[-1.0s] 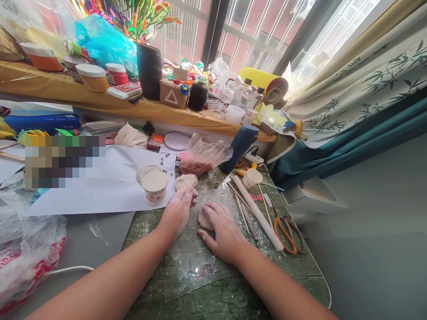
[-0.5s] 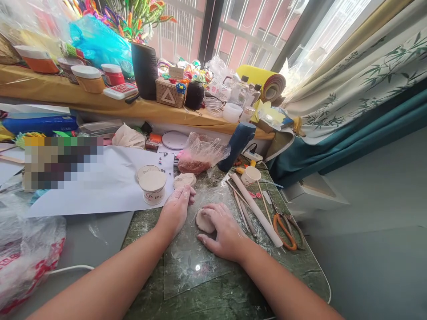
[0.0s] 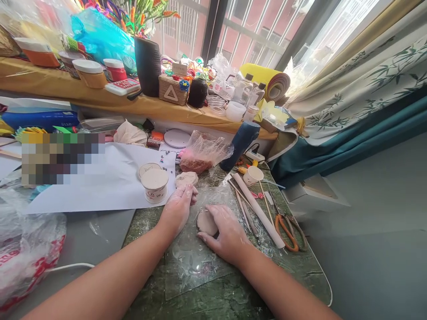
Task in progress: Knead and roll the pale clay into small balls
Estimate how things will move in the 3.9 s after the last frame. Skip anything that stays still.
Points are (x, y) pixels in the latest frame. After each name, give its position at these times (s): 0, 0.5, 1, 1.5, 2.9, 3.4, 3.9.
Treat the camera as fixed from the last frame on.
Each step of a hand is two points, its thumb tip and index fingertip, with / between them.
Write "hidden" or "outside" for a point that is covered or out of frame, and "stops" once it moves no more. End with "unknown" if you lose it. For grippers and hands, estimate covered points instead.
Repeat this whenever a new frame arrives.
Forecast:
pale clay piece: (207, 222) (208, 229) (206, 240) stops
right hand: (201, 235)/(206, 206) (202, 248)/(201, 220) (205, 267)/(200, 234) (197, 260)/(201, 221) (216, 214)/(211, 209) (213, 230)/(208, 217) (199, 260)/(211, 212)

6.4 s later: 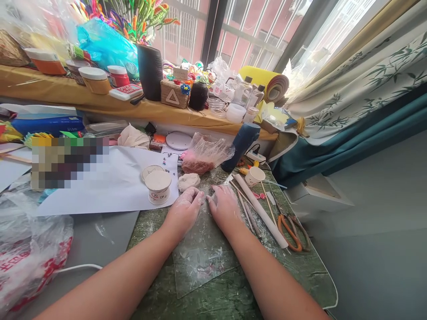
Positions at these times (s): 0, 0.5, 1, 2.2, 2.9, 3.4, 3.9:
pale clay piece: (215, 200) (222, 199) (230, 210) (246, 195) (236, 213) (211, 224) (198, 206)
left hand: (203, 194)/(202, 201) (201, 193)/(201, 201) (203, 193)/(201, 203) (204, 194)/(202, 205) (203, 195)/(202, 205) (204, 195)/(203, 204) (189, 188)/(192, 197)
right hand: (209, 197)/(211, 187) (217, 195)/(218, 187) (222, 212)/(225, 196) (246, 193)/(246, 182) (237, 202)/(231, 195) (215, 216)/(210, 207) (199, 187)/(209, 214)

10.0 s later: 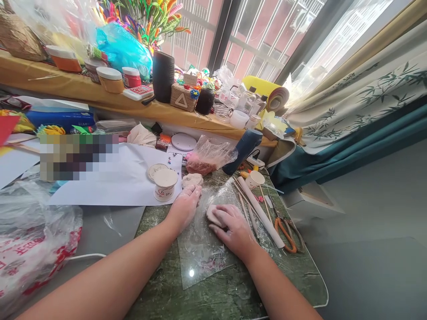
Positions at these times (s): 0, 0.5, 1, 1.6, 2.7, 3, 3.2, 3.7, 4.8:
pale clay piece: (215, 215) (213, 214) (211, 216) (205, 234) (239, 212) (228, 228) (230, 221) (202, 209) (217, 210)
left hand: (201, 188)/(200, 197) (204, 190)/(204, 199) (204, 190)/(205, 198) (204, 190)/(204, 199) (212, 212)/(215, 199) (210, 210)/(212, 197) (215, 208)/(217, 200) (203, 187)/(212, 197) (220, 216)/(225, 195)
right hand: (214, 226)/(211, 213) (213, 214)/(215, 200) (206, 215)/(211, 204) (198, 248)/(201, 220) (240, 217)/(239, 212) (231, 234)/(227, 221) (232, 225)/(230, 221) (227, 230)/(235, 208) (230, 194)/(219, 199)

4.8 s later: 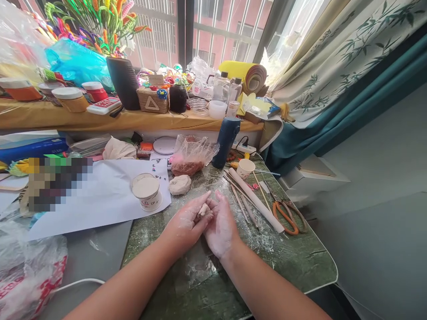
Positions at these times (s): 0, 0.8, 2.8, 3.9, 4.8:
pale clay piece: (204, 211) (214, 207) hidden hidden hidden
clear plastic work board: (200, 243) (200, 243) (200, 243) (207, 237) (207, 239)
left hand: (209, 216)/(212, 193) (207, 214)/(214, 202) unknown
right hand: (215, 191)/(203, 200) (217, 188)/(204, 198) (221, 185)/(213, 188) (254, 188)/(250, 178) (230, 206)/(225, 194)

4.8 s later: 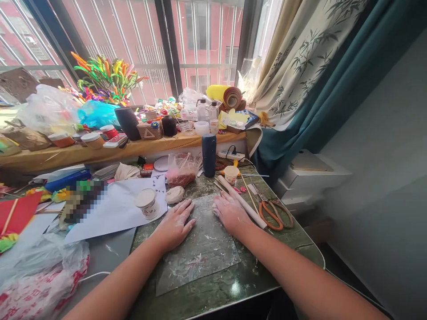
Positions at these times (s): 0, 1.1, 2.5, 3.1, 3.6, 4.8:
pale clay piece: hidden hidden hidden hidden (207, 217) (205, 228)
clear plastic work board: (197, 240) (187, 242) (195, 243) (192, 241) stops
left hand: (194, 222)/(195, 204) (178, 206)/(185, 200) (191, 217)/(191, 204) (182, 208)/(188, 201) (181, 207)/(189, 201) (188, 212)/(190, 203)
right hand: (217, 209)/(214, 200) (187, 229)/(183, 221) (213, 200)/(212, 197) (207, 215)/(205, 210) (204, 221)/(202, 216) (206, 235)/(201, 226)

